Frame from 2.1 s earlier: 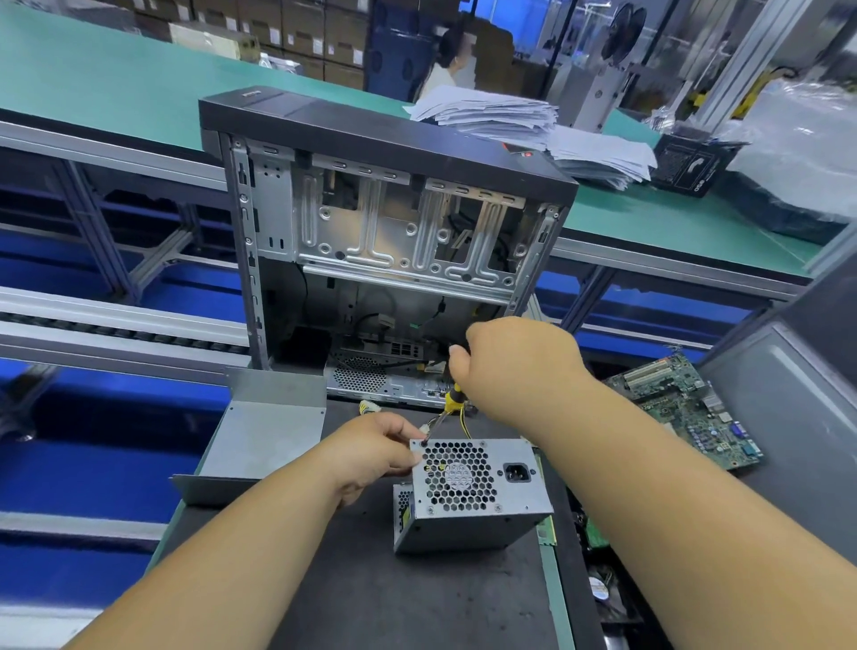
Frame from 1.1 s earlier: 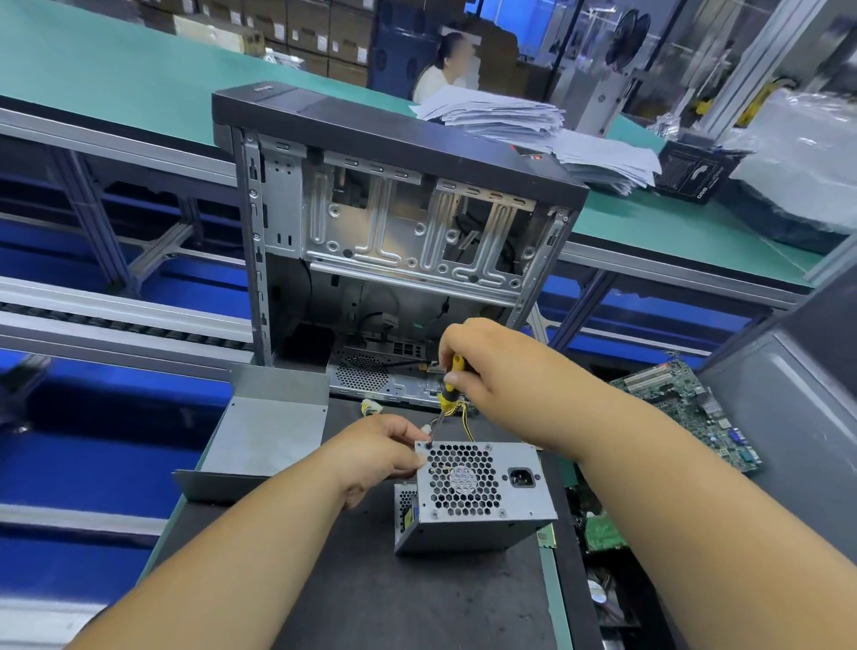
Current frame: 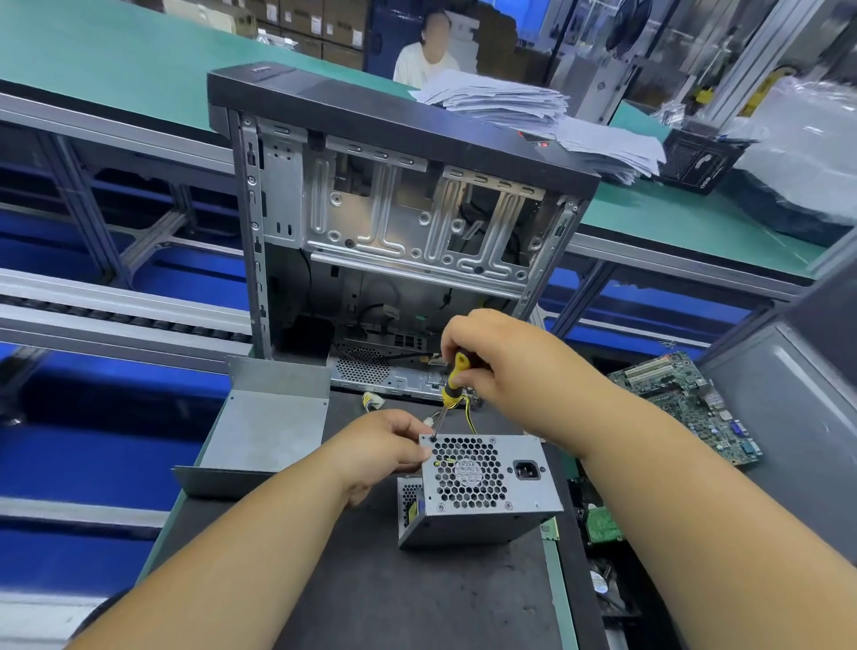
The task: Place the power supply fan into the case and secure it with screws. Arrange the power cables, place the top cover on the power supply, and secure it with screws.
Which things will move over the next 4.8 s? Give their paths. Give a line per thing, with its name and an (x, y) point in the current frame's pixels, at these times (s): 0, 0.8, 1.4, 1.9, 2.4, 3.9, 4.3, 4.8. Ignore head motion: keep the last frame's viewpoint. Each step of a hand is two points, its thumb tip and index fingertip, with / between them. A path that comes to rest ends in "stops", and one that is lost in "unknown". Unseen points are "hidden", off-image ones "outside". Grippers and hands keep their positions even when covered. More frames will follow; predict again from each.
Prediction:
yellow and black screwdriver: (455, 381) (461, 380) (455, 385) (457, 386) (454, 384) (549, 540) (547, 517) (547, 517)
power supply unit with cables: (478, 489) (479, 489) (476, 489) (475, 491) (475, 490) (484, 523) (506, 574) (488, 523)
left hand: (421, 459)/(431, 443) (424, 458)/(432, 442) (422, 459)/(432, 445) (423, 459)/(432, 444) (425, 454)/(432, 441) (439, 476)/(446, 467) (448, 535)/(461, 524) (439, 546)/(461, 528)
right hand: (453, 375)/(446, 361) (440, 351)/(495, 356) (453, 373)/(437, 357) (437, 360)/(457, 351) (439, 371)/(456, 358) (559, 488)/(551, 495) (547, 553)/(563, 542) (523, 553)/(548, 549)

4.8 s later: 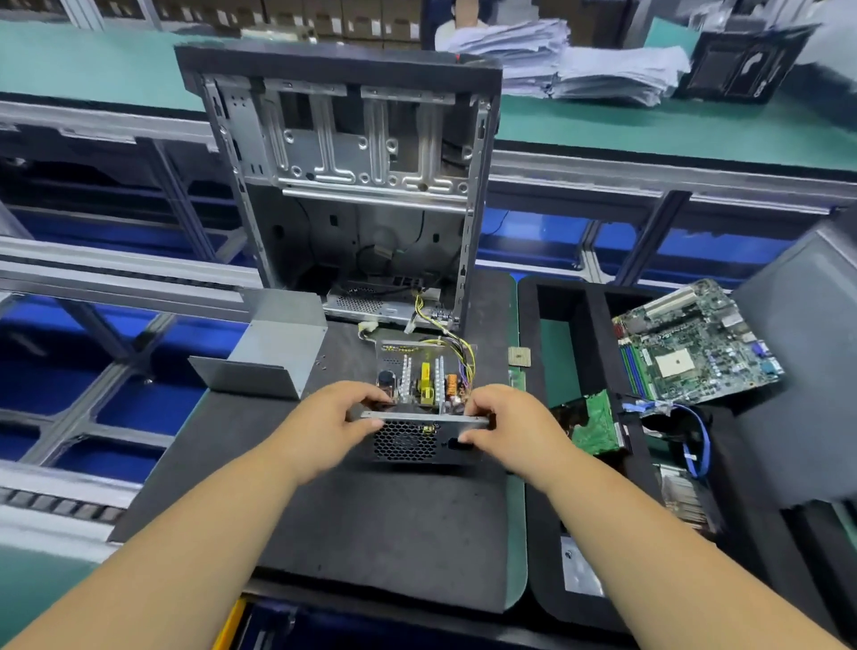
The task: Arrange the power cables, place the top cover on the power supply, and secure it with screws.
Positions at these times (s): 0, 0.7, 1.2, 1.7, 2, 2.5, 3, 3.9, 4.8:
power supply unit with cables: (422, 405) (424, 415) (432, 418) (438, 417) (438, 418) (437, 419) (437, 418) (439, 416) (417, 413)
left hand: (379, 422)/(393, 405) (415, 386)/(418, 374) (436, 408)/(452, 402) (429, 409)/(453, 419) (428, 409)/(453, 424) (426, 411)/(449, 419) (424, 409)/(448, 420) (421, 410)/(447, 421) (381, 369)/(389, 337)
right hand: (460, 437)/(473, 427) (472, 431)/(469, 416) (465, 422)/(462, 418) (472, 443)/(466, 437) (470, 448)/(461, 445) (467, 449)/(461, 447) (484, 452)/(460, 453) (485, 455)/(477, 448) (451, 353)/(466, 352)

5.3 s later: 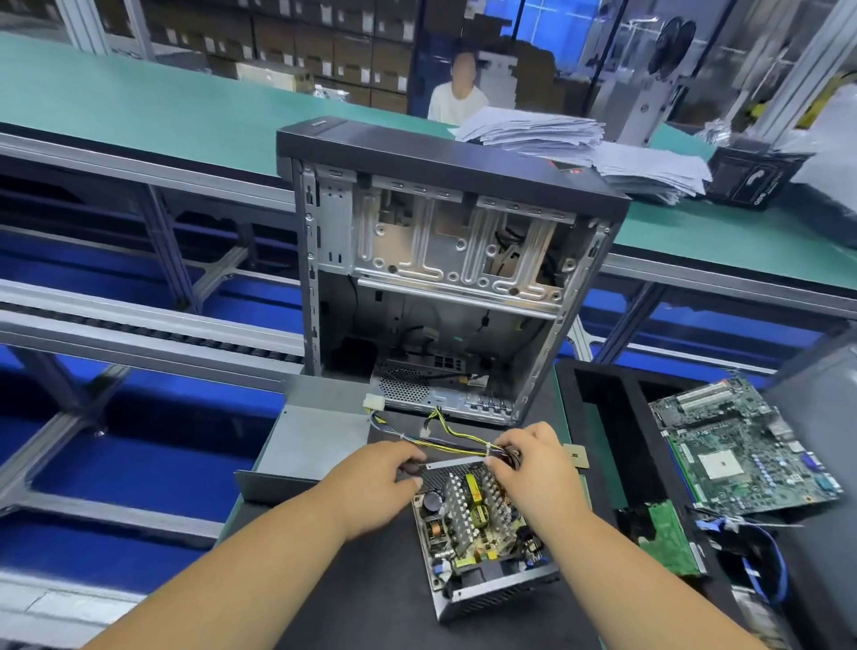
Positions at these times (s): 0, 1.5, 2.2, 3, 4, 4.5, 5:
power supply unit with cables: (479, 532) (492, 550) (476, 547) (439, 548) (427, 548) (435, 538) (435, 538)
grey U-shaped metal power supply cover: (311, 442) (311, 442) (323, 438) (252, 404) (224, 401) (268, 388) (425, 382)
left hand: (417, 477)/(428, 453) (433, 495)/(426, 495) (304, 465)/(311, 465) (210, 434)/(223, 422) (170, 434)/(183, 419) (222, 370)/(239, 360) (366, 362)/(396, 345)
right hand: (487, 452)/(494, 444) (482, 438)/(499, 438) (464, 421)/(469, 442) (380, 429)/(379, 431) (323, 476)/(311, 470) (401, 393)/(398, 369) (534, 383)/(525, 359)

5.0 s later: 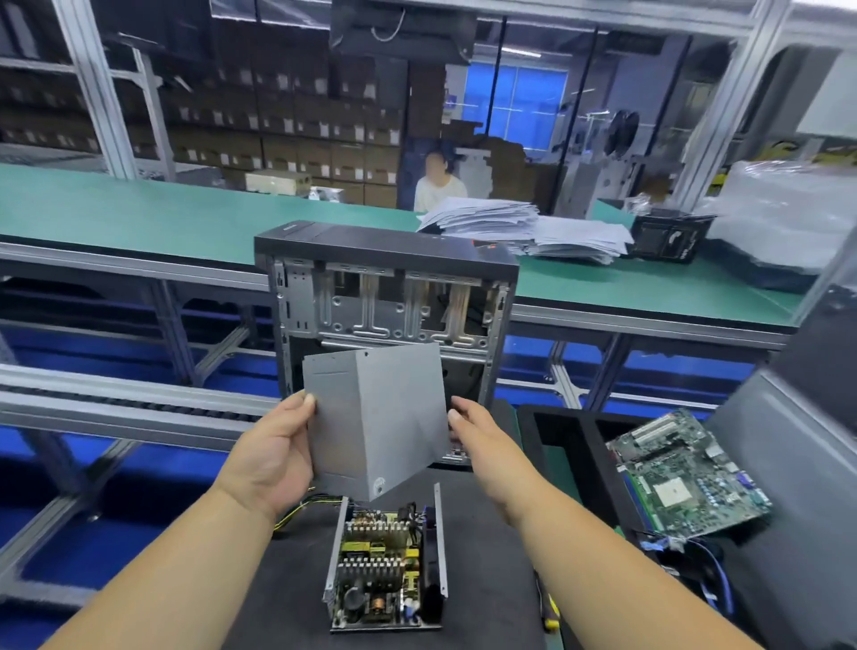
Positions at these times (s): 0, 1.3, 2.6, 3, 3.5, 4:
power supply unit with cables: (386, 563) (386, 563) (386, 563) (390, 564) (385, 586) (375, 588)
grey U-shaped metal power supply cover: (375, 420) (469, 408) (407, 408) (431, 459) (394, 496) (379, 516)
left hand: (314, 398)/(336, 383) (438, 412)/(455, 406) (307, 368)/(344, 414) (337, 490)/(340, 472) (347, 501)/(349, 492) (349, 518)/(350, 488)
right hand: (450, 409)/(450, 393) (499, 400)/(495, 406) (430, 478)/(383, 363) (442, 514)/(412, 393) (411, 549)/(372, 436) (401, 577)/(355, 450)

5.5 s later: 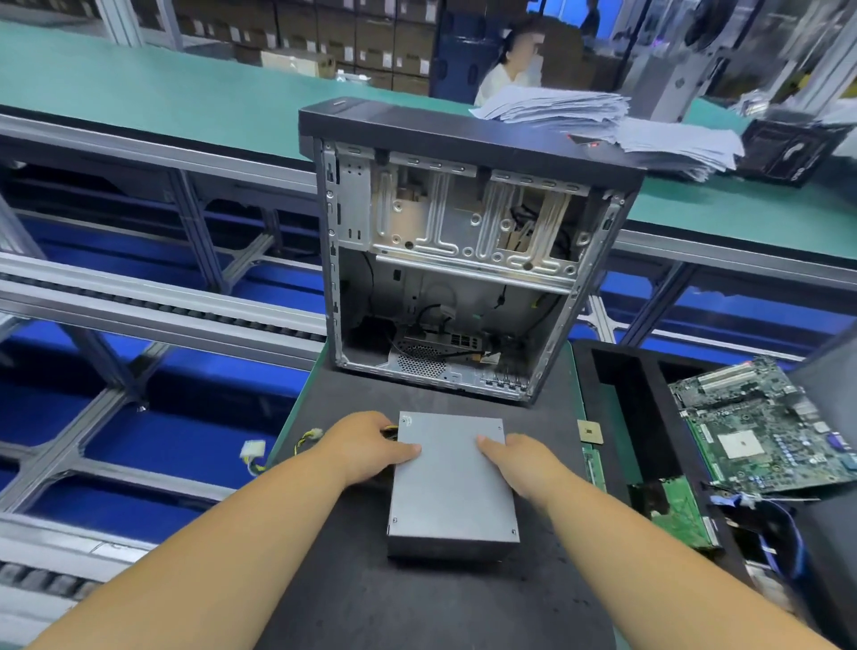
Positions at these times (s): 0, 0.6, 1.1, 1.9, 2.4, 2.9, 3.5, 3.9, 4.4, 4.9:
power supply unit with cables: (451, 507) (488, 475) (498, 497) (501, 495) (496, 487) (496, 483) (497, 482) (492, 488) (495, 492) (501, 493)
grey U-shaped metal power supply cover: (453, 482) (486, 443) (489, 465) (488, 463) (487, 460) (486, 458) (488, 458) (485, 459) (487, 462) (491, 462)
left hand: (417, 445)/(396, 445) (438, 442)/(434, 419) (446, 422)/(427, 432) (436, 422)/(451, 410) (433, 426)/(440, 408) (433, 418)/(443, 411) (448, 411)/(443, 410) (426, 435)/(428, 450) (450, 471)/(428, 473) (456, 472)/(433, 473)
right hand: (475, 437)/(482, 456) (519, 440)/(531, 407) (534, 442)/(544, 442) (533, 432)/(544, 435) (530, 432)/(523, 426) (528, 428)/(532, 415) (534, 410)/(530, 425) (539, 406)/(532, 424) (540, 405)/(534, 428) (536, 404)/(528, 412)

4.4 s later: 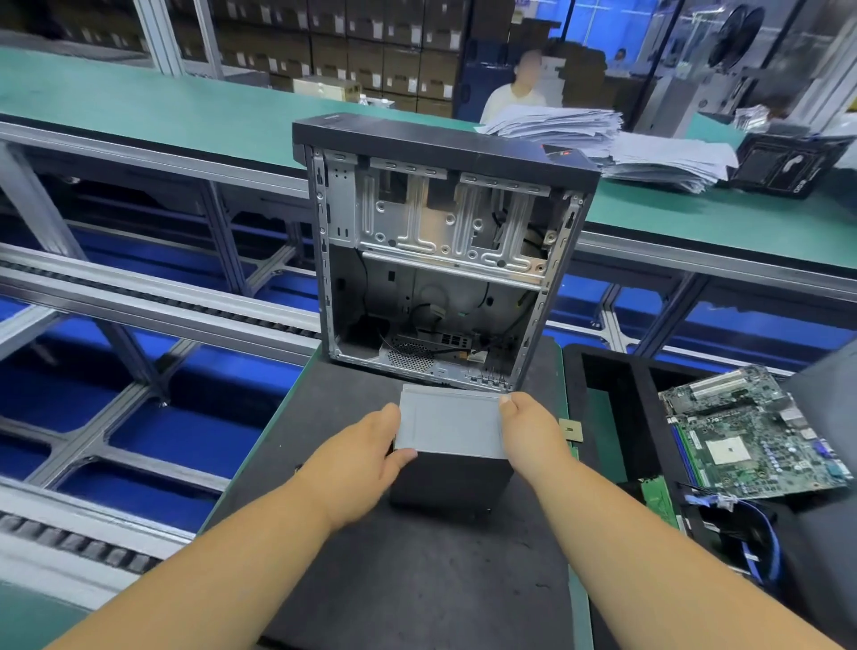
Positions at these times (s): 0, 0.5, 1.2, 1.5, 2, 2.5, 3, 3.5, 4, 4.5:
grey U-shaped metal power supply cover: (451, 441) (456, 442) (454, 444) (454, 442) (455, 442) (451, 442) (442, 440) (457, 440) (474, 445) (476, 446)
left hand: (413, 445)/(390, 443) (418, 446)/(395, 444) (405, 404)/(425, 395) (408, 397)/(424, 394) (418, 397)/(424, 393) (419, 394)/(423, 393) (421, 389)/(420, 395) (420, 386)/(421, 391) (469, 473)/(478, 391) (468, 476)/(476, 395)
right hand: (508, 393)/(504, 415) (505, 392)/(500, 402) (496, 398)/(490, 403) (497, 392)/(497, 410) (503, 392)/(492, 402) (499, 395)/(497, 402) (450, 481)/(468, 373) (487, 474)/(496, 394) (484, 481)/(497, 405) (484, 474)/(497, 406)

